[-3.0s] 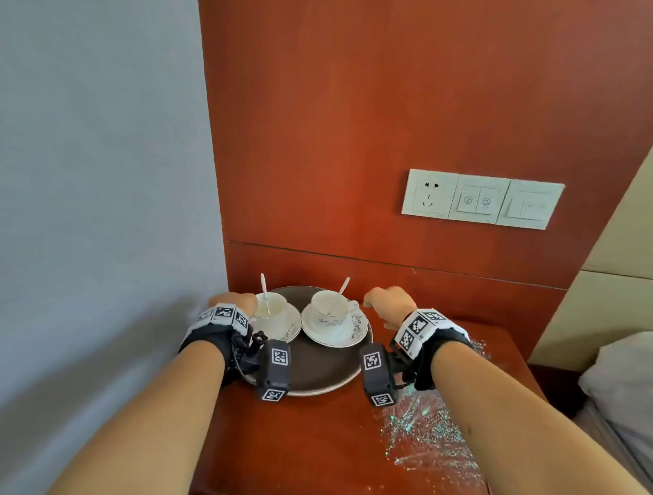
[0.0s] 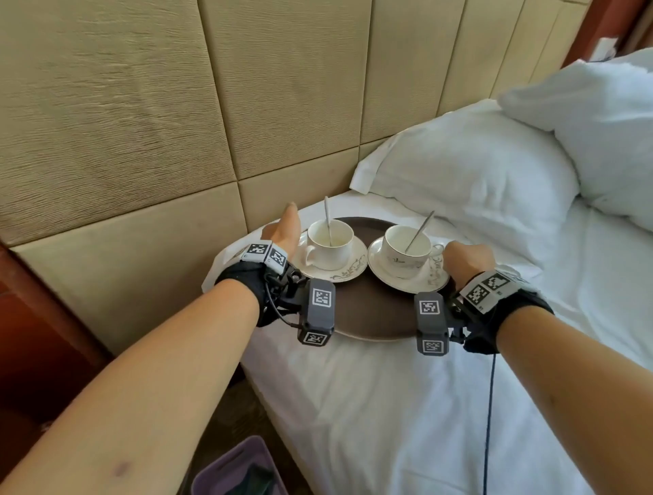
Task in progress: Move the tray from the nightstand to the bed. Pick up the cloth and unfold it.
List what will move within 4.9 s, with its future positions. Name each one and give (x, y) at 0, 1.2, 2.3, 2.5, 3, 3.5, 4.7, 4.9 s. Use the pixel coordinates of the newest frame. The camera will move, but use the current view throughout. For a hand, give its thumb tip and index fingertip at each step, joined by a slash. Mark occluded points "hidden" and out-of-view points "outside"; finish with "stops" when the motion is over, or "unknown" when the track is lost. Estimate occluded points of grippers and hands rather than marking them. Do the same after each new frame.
round dark tray with teacups: (369, 279) (372, 246) stops
green cloth: (255, 482) (255, 482) (255, 482) (255, 482) (255, 482) (251, 486) outside outside
left hand: (296, 207)/(290, 227) (263, 210)/(259, 228) outside outside outside outside outside unknown
right hand: (451, 248)/(451, 257) (424, 235)/(430, 244) outside outside outside outside unknown

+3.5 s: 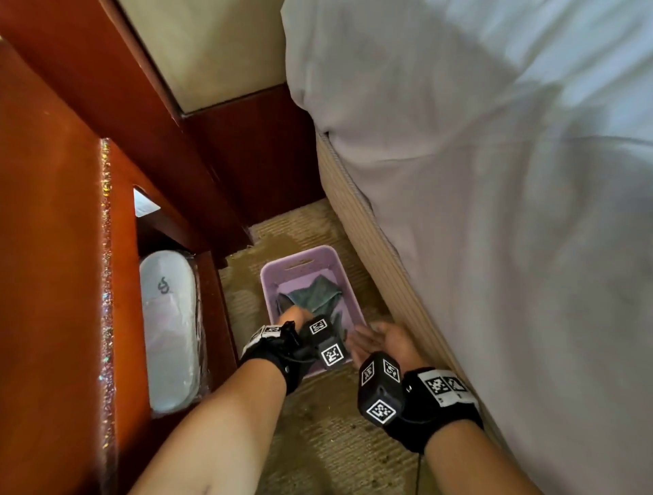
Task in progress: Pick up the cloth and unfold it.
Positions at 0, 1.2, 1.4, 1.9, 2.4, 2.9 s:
green cloth: (314, 299) (288, 225) (51, 161) outside outside outside

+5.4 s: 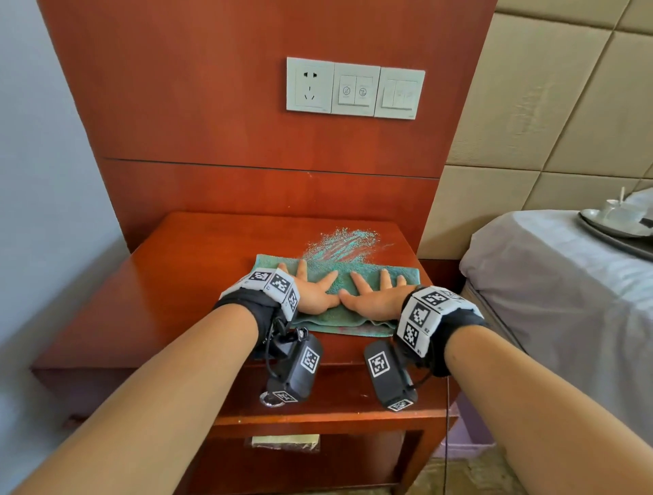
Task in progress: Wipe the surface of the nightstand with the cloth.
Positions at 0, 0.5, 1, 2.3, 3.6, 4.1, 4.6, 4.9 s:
green cloth: (337, 293) (328, 272) (219, 269) (195, 308) (361, 277) (350, 250) (260, 241) (240, 251)
left hand: (340, 301)/(329, 287) (336, 272)/(326, 254) (222, 272)/(214, 251) (198, 315)/(191, 286) (367, 282)/(355, 259) (357, 252)/(344, 234) (263, 244)/(249, 227) (243, 254)/(227, 236)
right hand: (343, 293)/(359, 279) (330, 270)/(343, 261) (221, 272)/(240, 251) (194, 329)/(223, 291) (365, 291)/(382, 262) (353, 260)/(365, 236) (265, 251)/(275, 223) (242, 260)/(258, 238)

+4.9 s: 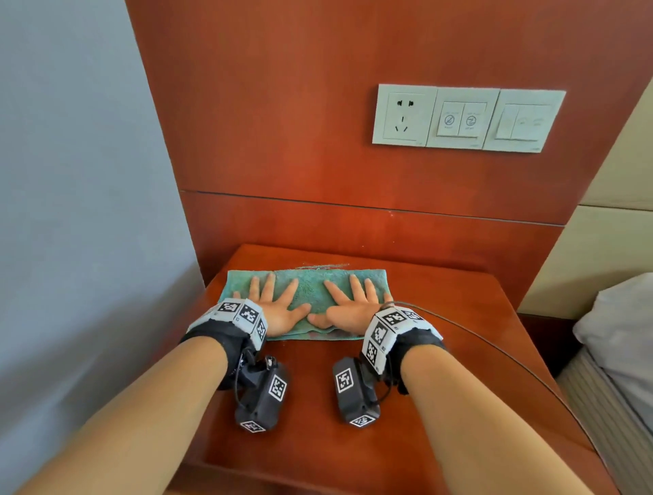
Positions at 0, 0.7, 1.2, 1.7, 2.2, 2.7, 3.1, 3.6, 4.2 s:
green cloth: (307, 301) (418, 371) (280, 344) (281, 299) (341, 279) (424, 315) (306, 319) (311, 360) (427, 373)
left hand: (310, 307)/(294, 280) (421, 387)/(397, 338) (276, 357)/(268, 315) (277, 309)/(269, 278) (336, 286)/(326, 259) (421, 322)/(408, 291) (298, 329)/(292, 297) (315, 373)/(293, 325) (429, 393)/(405, 337)
right hand: (309, 317)/(327, 285) (419, 408)/(435, 354) (276, 374)/(310, 316) (265, 299)/(293, 300) (330, 296)/(353, 273) (414, 330)/(443, 315) (288, 335)/(329, 322) (297, 392)/(341, 348) (421, 404)/(453, 364)

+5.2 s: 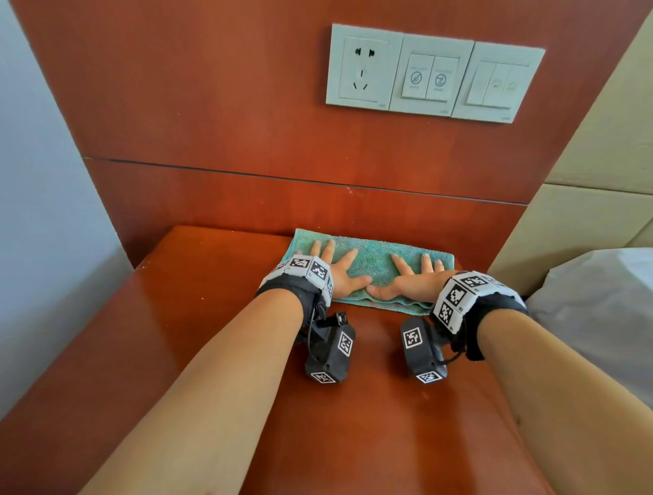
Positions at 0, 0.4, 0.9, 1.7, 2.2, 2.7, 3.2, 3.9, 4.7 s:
green cloth: (371, 269) (310, 284) (205, 273) (245, 248) (367, 263) (402, 270) (413, 327) (432, 425) (222, 426)
left hand: (370, 280)/(353, 250) (302, 299)/(291, 264) (191, 288)/(180, 257) (243, 254)/(228, 227) (368, 265)/(351, 243) (410, 274)/(390, 250) (427, 339)/(402, 299) (442, 450)/(412, 378) (209, 454)/(202, 378)
right hand: (364, 284)/(391, 268) (291, 296)/(332, 282) (180, 279)/(229, 270) (229, 260)/(263, 249) (367, 266)/(386, 253) (411, 279)/(427, 261) (429, 353)/(450, 320) (438, 483)/(475, 402) (185, 494)/(269, 396)

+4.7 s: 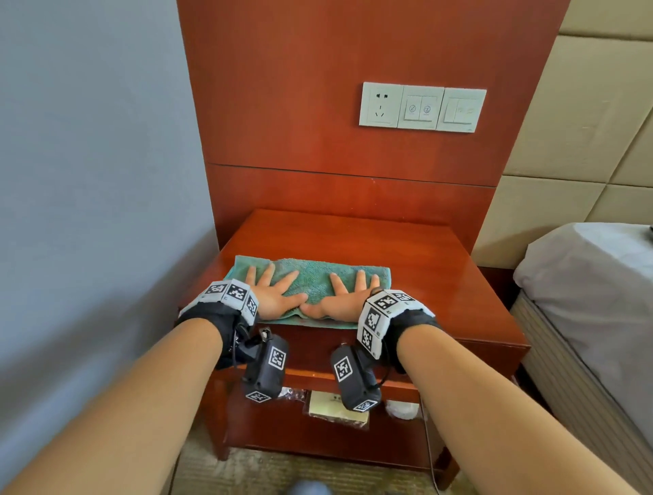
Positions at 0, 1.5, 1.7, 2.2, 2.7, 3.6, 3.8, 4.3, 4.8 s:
green cloth: (310, 290) (293, 224) (295, 222) (340, 227) (406, 233) (426, 251) (426, 263) (435, 298) (395, 304)
left hand: (307, 297)/(295, 271) (290, 223)/(273, 211) (294, 223)/(276, 209) (350, 226)/(325, 214) (412, 232)/(393, 220) (442, 253)/(433, 240) (445, 268)/(432, 252) (458, 310)/(438, 285) (400, 316)/(385, 287)
right hand: (299, 307)/(332, 286) (287, 223)/(298, 219) (291, 222)/(300, 220) (351, 227)/(356, 220) (416, 233)/(424, 225) (435, 264)/(452, 254) (438, 279)/(457, 263) (454, 325)/(475, 292) (386, 338)/(415, 313)

